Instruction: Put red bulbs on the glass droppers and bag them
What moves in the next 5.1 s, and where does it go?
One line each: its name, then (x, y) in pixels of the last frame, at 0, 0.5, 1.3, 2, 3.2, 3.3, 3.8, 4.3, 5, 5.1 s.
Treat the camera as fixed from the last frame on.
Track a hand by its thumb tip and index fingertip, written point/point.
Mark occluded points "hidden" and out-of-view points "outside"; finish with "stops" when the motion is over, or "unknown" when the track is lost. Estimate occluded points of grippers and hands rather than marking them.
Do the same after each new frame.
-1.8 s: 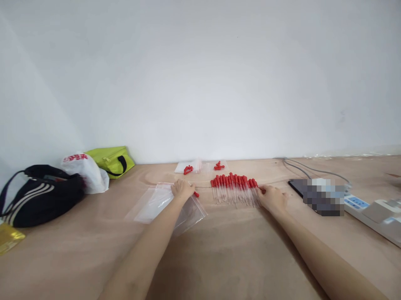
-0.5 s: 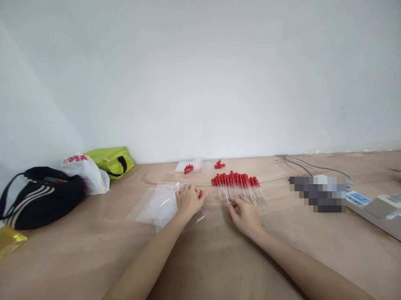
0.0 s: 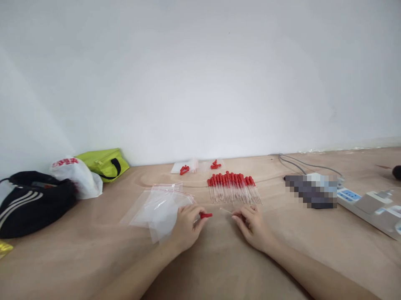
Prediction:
red rubber bulb: (206, 216) (205, 222) (205, 228) (204, 232) (230, 207) (233, 202) (246, 203) (250, 206) stops
clear glass dropper tube: (228, 212) (219, 221) (217, 227) (215, 230) hidden hidden (237, 220) hidden hidden hidden
clear zip bag: (178, 214) (178, 214) (178, 214) (178, 214) (181, 216) (184, 217) (205, 232) (208, 230) stops
left hand: (206, 217)/(208, 217) (205, 223)/(210, 222) (208, 227)/(209, 233) (208, 230)/(209, 235) (190, 213)/(190, 221) (191, 211)/(192, 218) (210, 240)/(213, 224) (211, 242)/(215, 221) stops
right hand: (235, 216)/(233, 219) (228, 223)/(226, 227) (225, 224)/(221, 228) (220, 226)/(220, 237) (233, 212)/(229, 208) (234, 207)/(230, 204) (241, 205)/(245, 198) (234, 219)/(232, 219) (230, 231)/(223, 231) (229, 235)/(223, 234)

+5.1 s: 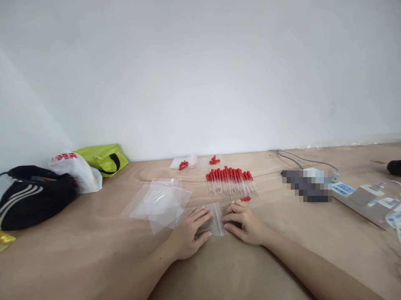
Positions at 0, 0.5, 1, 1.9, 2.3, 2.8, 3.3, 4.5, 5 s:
red rubber bulb: (246, 199) (246, 199) (246, 199) (245, 200) (236, 204) (220, 210) stops
clear glass dropper tube: hidden (233, 203) (233, 203) (232, 206) (217, 214) (208, 217) (208, 212) stops
clear zip bag: (206, 220) (205, 220) (204, 220) (206, 219) (210, 217) (209, 216) (213, 220) (215, 217) (217, 215)
glass dropper with red bulb: hidden hidden hidden hidden hidden hidden hidden (245, 195) (223, 215)
left hand: (209, 234)/(215, 214) (209, 235)/(215, 213) (196, 230)/(202, 212) (195, 230)/(200, 212) (204, 228)/(208, 210) (204, 229)/(207, 212) (200, 225)/(206, 219) (203, 227)/(207, 213) (207, 229)/(211, 211)
right hand: (225, 227)/(220, 226) (224, 254)/(210, 227) (226, 252)/(212, 232) (242, 201)/(243, 203) (229, 212)/(229, 214) (221, 213)/(224, 210) (234, 199)/(232, 202) (255, 181)/(255, 187) (234, 207)/(236, 211)

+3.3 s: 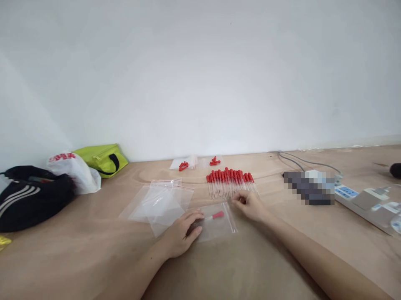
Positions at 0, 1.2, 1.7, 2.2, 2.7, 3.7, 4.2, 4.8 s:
glass dropper with red bulb: hidden (245, 196) (223, 217) (220, 222) stops
glass dropper with red bulb: hidden hidden hidden (249, 179) (246, 176) (221, 213) (218, 214) (218, 214)
glass dropper with red bulb: hidden hidden hidden hidden hidden hidden (235, 181) (245, 186)
left hand: (200, 228)/(207, 222) (203, 229)/(208, 216) (207, 232)/(212, 213) (207, 233)/(213, 217) (207, 234)/(212, 217) (206, 234)/(213, 213) (207, 235)/(214, 217) (207, 236)/(214, 218)
right hand: (235, 201)/(233, 204) (257, 183)/(256, 189) (235, 210)/(237, 214) (244, 174)/(244, 174) (245, 170)/(244, 172) (233, 207)/(230, 212) (231, 180)/(232, 179) (242, 183)/(248, 171)

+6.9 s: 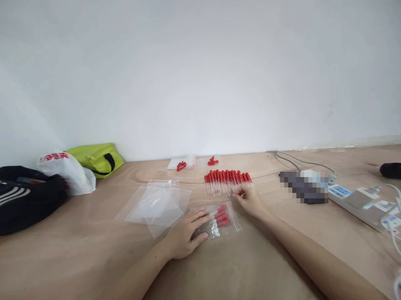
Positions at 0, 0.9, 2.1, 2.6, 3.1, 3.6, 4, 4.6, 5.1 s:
glass dropper with red bulb: (236, 187) (232, 176) (238, 216) (229, 221) (223, 227) hidden hidden hidden hidden
left hand: (206, 236)/(214, 219) (206, 237)/(213, 219) (206, 236)/(215, 217) (207, 238)/(213, 217) (207, 238)/(213, 217) (207, 240)/(214, 217) (207, 239)/(213, 217) (207, 239)/(214, 218) (205, 213)/(202, 203)
right hand: (235, 196)/(234, 198) (234, 183)/(234, 186) (240, 214)/(248, 213) (234, 219)/(236, 226) (231, 217)/(239, 224) (227, 215)/(226, 214) (227, 216)/(224, 212) (228, 207)/(234, 212) (227, 208)/(228, 212)

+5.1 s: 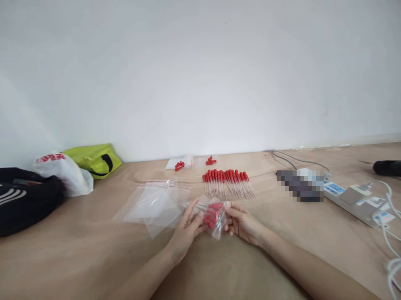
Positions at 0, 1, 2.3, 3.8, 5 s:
clear zip bag: (210, 216) (193, 190) stops
clear zip bag: (162, 216) hidden (200, 224) (212, 224) (216, 220)
glass dropper with red bulb: hidden hidden hidden (236, 174) (222, 213)
right hand: (224, 207)/(225, 211) (225, 214)/(227, 213) (220, 242)/(216, 233) (235, 173)/(235, 179) (227, 214)/(230, 212)

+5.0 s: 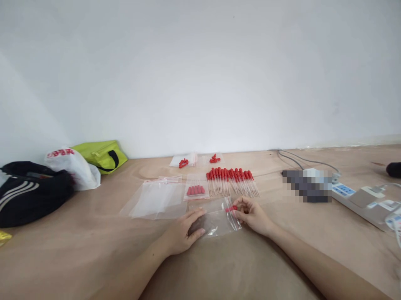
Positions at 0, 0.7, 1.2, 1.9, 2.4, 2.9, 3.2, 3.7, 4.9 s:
glass dropper with red bulb: (226, 211) (216, 223) stops
glass dropper with red bulb: hidden (239, 182) (238, 180) (242, 198) (224, 213) (216, 218) stops
glass dropper with red bulb: hidden hidden hidden hidden hidden hidden (245, 180) (244, 181) (215, 217)
left hand: (202, 231)/(208, 213) (203, 231)/(204, 226) (203, 232)/(204, 227) (203, 231)/(201, 227) (201, 231)/(205, 213) (203, 231)/(207, 220) (202, 231)/(202, 227) stops
right hand: (230, 211)/(234, 210) (236, 184)/(236, 186) (234, 177)/(236, 183) (243, 196)/(245, 189) (229, 212)/(233, 211) (239, 197)/(237, 196) (240, 178)/(244, 177) (244, 176)/(243, 182) (244, 171)/(248, 166)

